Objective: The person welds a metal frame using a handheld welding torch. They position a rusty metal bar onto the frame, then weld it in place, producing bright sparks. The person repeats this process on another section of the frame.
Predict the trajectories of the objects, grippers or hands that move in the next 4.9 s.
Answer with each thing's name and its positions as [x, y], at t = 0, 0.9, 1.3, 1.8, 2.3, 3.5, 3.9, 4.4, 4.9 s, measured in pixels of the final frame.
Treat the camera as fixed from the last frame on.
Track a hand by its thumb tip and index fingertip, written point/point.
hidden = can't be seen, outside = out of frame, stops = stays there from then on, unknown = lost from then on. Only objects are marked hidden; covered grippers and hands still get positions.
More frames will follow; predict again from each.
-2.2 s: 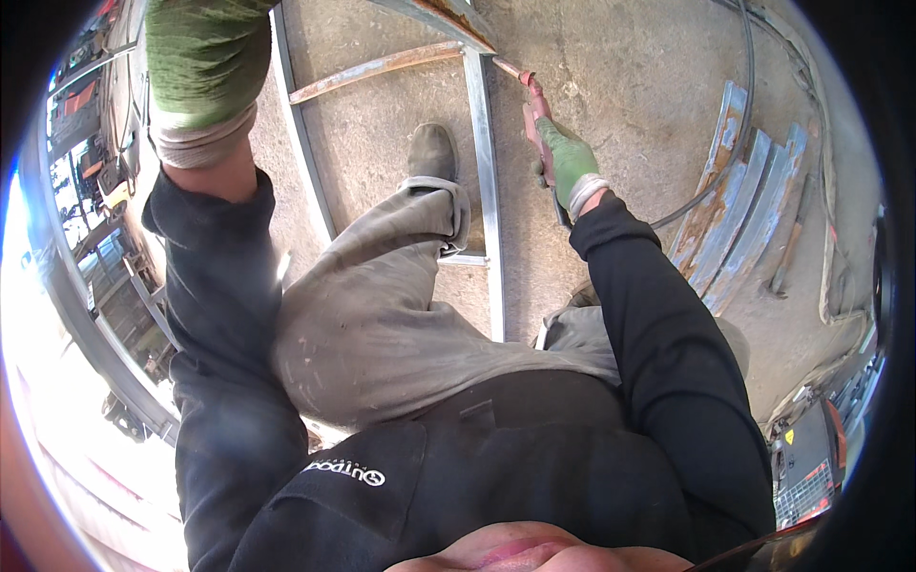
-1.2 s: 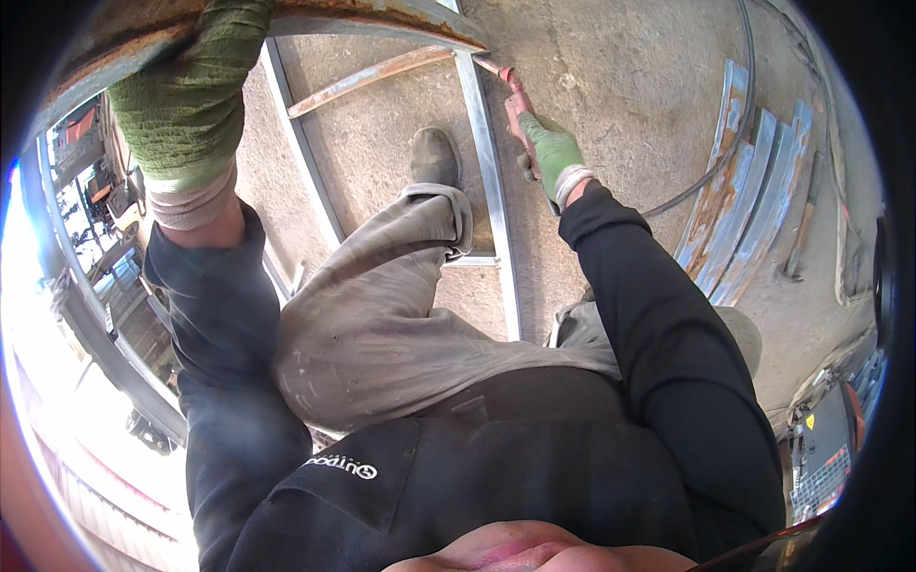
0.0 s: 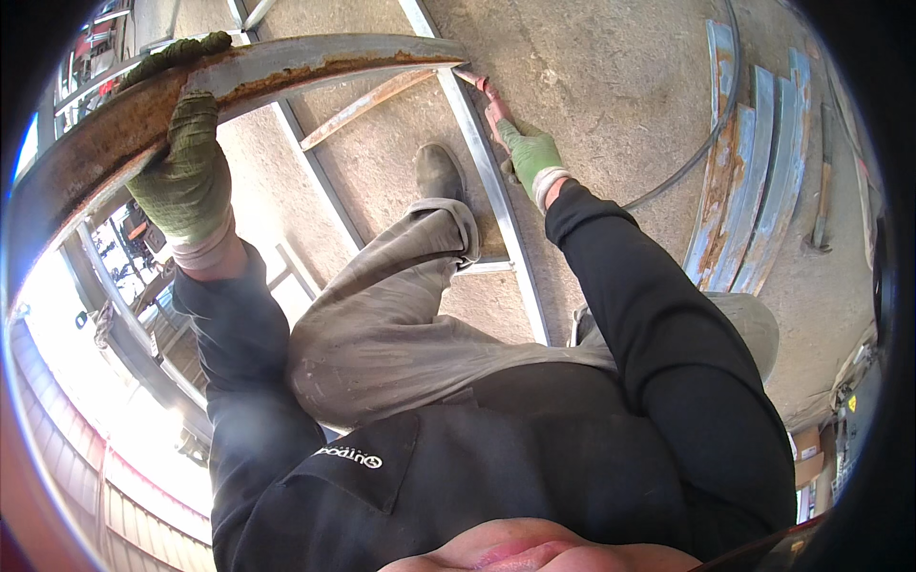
rusty square metal tube: [246, 74] [164, 110] [163, 105] [172, 92] [157, 101] outside outside [262, 2] outside
red welding torch: [498, 112] [540, 111] [537, 109] [538, 107] [556, 100] [544, 137] stops
left hand: [205, 94]/[174, 66] [231, 85]/[193, 43] [231, 92]/[175, 42] [251, 91]/[203, 43] [242, 81]/[200, 36] [400, 88]/[399, 66] [431, 72]/[435, 68] stops
right hand: [500, 121]/[495, 122] [539, 124]/[542, 117] [539, 124]/[542, 118] [540, 123]/[543, 116] [558, 127]/[578, 102] [295, 56]/outside [316, 69]/outside [314, 85]/[301, 4] [325, 72]/outside

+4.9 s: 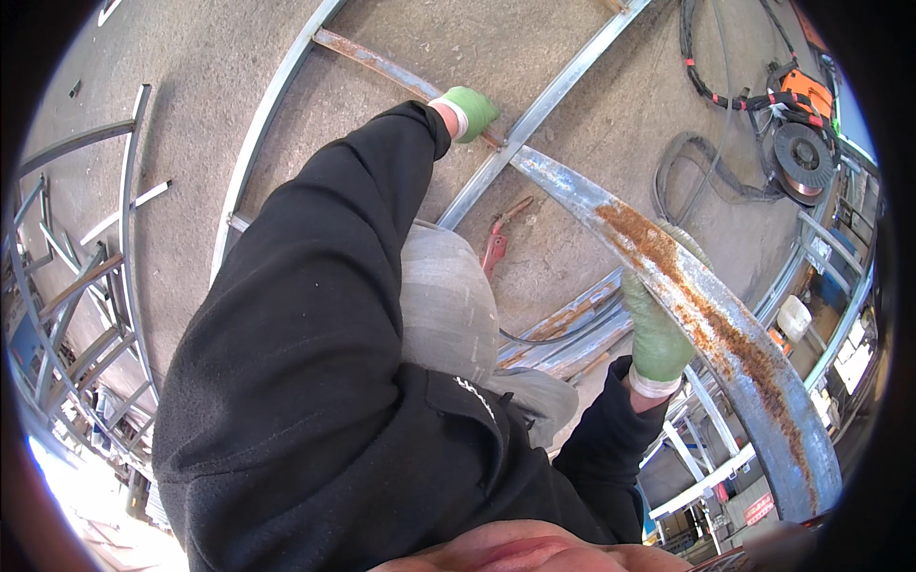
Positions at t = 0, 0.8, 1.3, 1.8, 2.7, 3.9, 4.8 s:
rusty square metal tube: [693, 293] [691, 297] [692, 293] [691, 293] [693, 296] [696, 296] [778, 304]
left hand: [470, 126]/[478, 122] [472, 127]/[478, 120] [470, 127]/[479, 120] [469, 127]/[477, 120] [469, 126]/[475, 122] [477, 124]/[477, 124] [714, 347]/[757, 299]
right hand: [627, 274]/[666, 236] [620, 278]/[665, 237] [621, 282]/[667, 237] [623, 279]/[664, 236] [624, 279]/[665, 234] [625, 274]/[663, 232] [640, 242]/[665, 220]

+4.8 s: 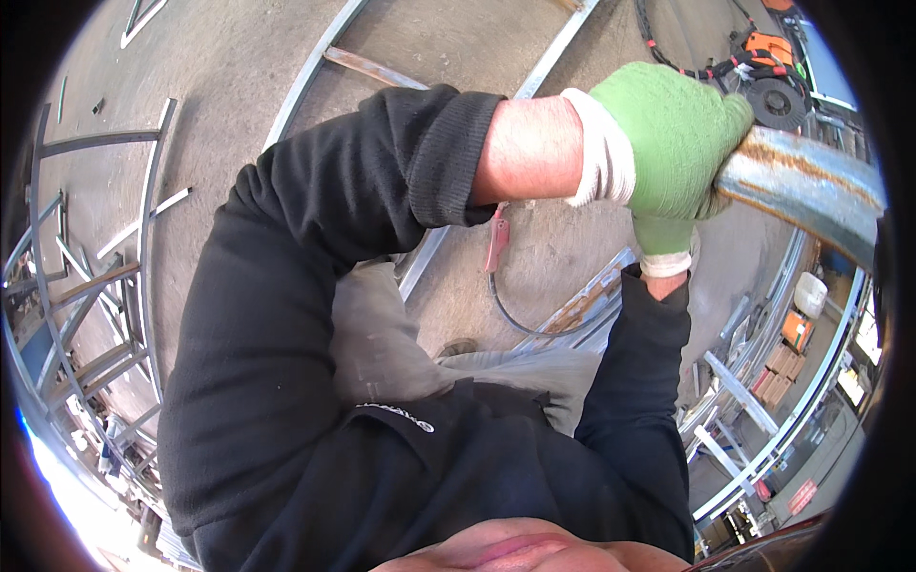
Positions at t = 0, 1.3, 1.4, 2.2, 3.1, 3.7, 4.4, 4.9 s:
rusty square metal tube: [761, 169] [694, 151] [694, 153] [626, 97] [633, 113] [638, 113] [614, 80] [623, 88]
red welding torch: [498, 236] [498, 236] [498, 236] [495, 230] [490, 199] [486, 196] [484, 197] [480, 201]
left hand: [708, 195]/[723, 135] [701, 150]/[699, 122] [702, 148]/[699, 124] [623, 78]/[644, 58] [683, 78]/[688, 71] [703, 90]/[701, 76] [678, 48]/[673, 31] [681, 56]/[690, 44]
right hand: [628, 179]/[642, 148] [532, 219]/[561, 212] [522, 226]/[551, 220] [493, 250]/[503, 244] [500, 204]/[475, 211] [491, 204]/[471, 217] [489, 202]/[465, 214] [485, 209]/[464, 216]

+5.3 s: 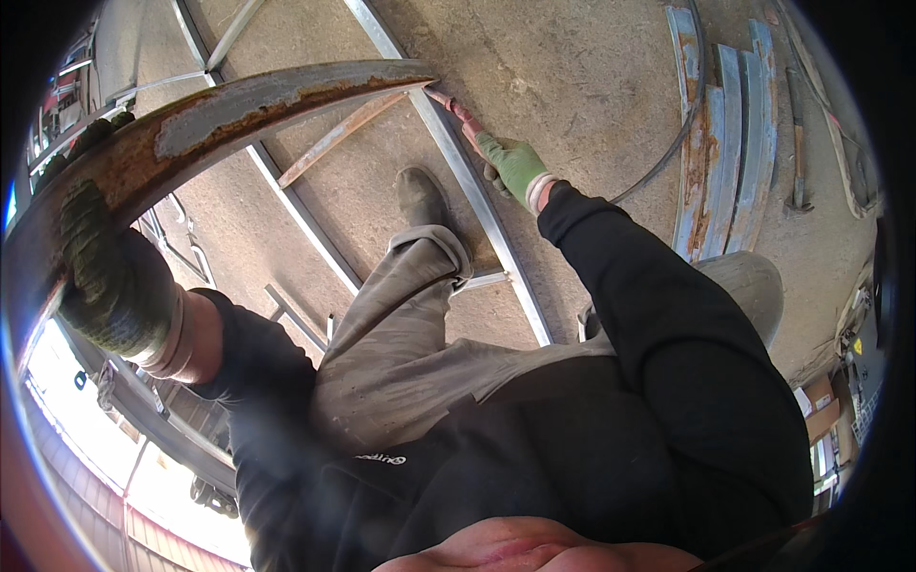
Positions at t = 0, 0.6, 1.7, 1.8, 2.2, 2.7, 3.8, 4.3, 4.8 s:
rusty square metal tube: [172, 136] [171, 136] [171, 135] [173, 134] [174, 132] [174, 133] [174, 132] [165, 141] [61, 232]
red welding torch: [474, 133] [479, 129] [478, 127] [478, 128] [477, 129] [477, 130] [476, 129] [507, 121] [563, 90]
left hand: [81, 188]/[77, 155] [76, 184]/[79, 144] [80, 190]/[80, 151] [81, 191]/[80, 153] [80, 188]/[79, 149] [78, 186]/[78, 148] [80, 186]/[77, 146] [88, 186]/[82, 143] [129, 159]/[78, 137]
right hand: [479, 134]/[480, 162] [479, 122]/[478, 155] [484, 126]/[479, 152] [484, 127]/[479, 154] [480, 125]/[480, 153] [479, 129]/[473, 151] [479, 130]/[481, 157] [512, 126]/[510, 152] [573, 116]/[570, 113]

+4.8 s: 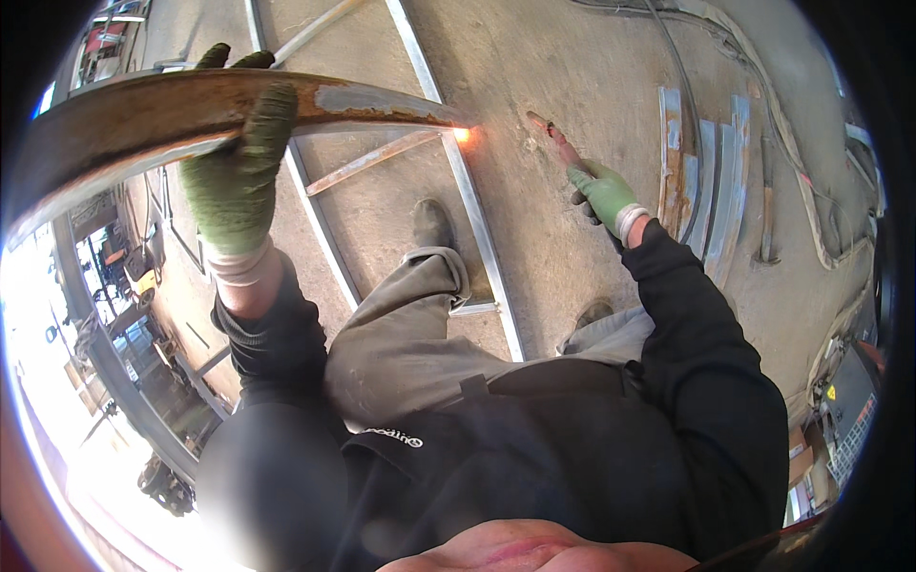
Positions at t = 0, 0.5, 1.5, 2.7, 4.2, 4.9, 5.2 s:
rusty square metal tube: [236, 104] [218, 120] [218, 120] [298, 67] [337, 99] [340, 95] [344, 94]
red welding torch: [565, 150] [576, 134] [585, 172] [515, 93] [483, 94] stops
left hand: [284, 96]/[236, 57] [504, 340]/[483, 281] [516, 366]/[506, 347] [112, 224]/[109, 215] [77, 283]/[83, 289] [67, 270]/[79, 281] [74, 268]/[80, 270]
right hand: [571, 171]/[569, 169] [578, 146]/[579, 149] [592, 181]/[605, 193] [512, 81]/[535, 112] [474, 87]/[511, 108] stops

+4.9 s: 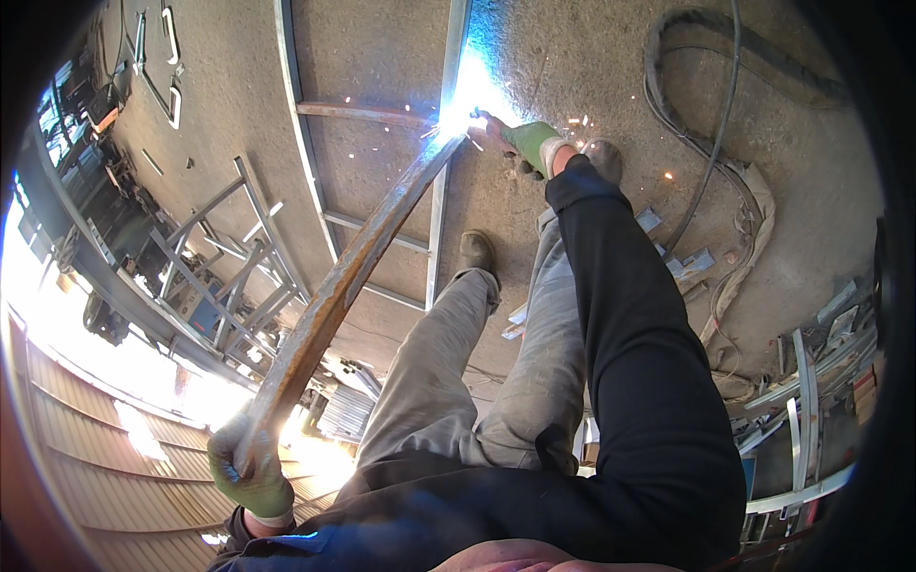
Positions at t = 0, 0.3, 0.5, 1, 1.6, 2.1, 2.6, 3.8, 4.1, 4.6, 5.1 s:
rusty square metal tube: [358, 262] [361, 260] [361, 259] [361, 254] [362, 252] [361, 254] [361, 256] [356, 260] [355, 266] [341, 296] [371, 283]
red welding torch: [497, 132] [500, 129] [499, 128] [501, 122] [501, 124] [501, 122] [499, 126] [498, 119] [538, 118] [576, 115] [435, 40]
left hand: [260, 437]/[240, 419] [260, 432]/[241, 417] [261, 433]/[241, 417] [263, 435]/[241, 418] [261, 436]/[241, 422] [263, 433]/[241, 418] [264, 434]/[241, 417] [262, 437]/[240, 420] [270, 427]/[248, 413] [298, 418]/[270, 410] [316, 426]/[291, 412]
right hand: [490, 122]/[513, 155] [491, 117]/[516, 153] [491, 117]/[512, 152] [490, 119]/[509, 139] [493, 124]/[509, 139] [492, 112]/[512, 143] [493, 118]/[513, 146] [487, 113]/[514, 136] [540, 113]/[556, 134] [581, 114]/[608, 141] [421, 40]/[497, 29]

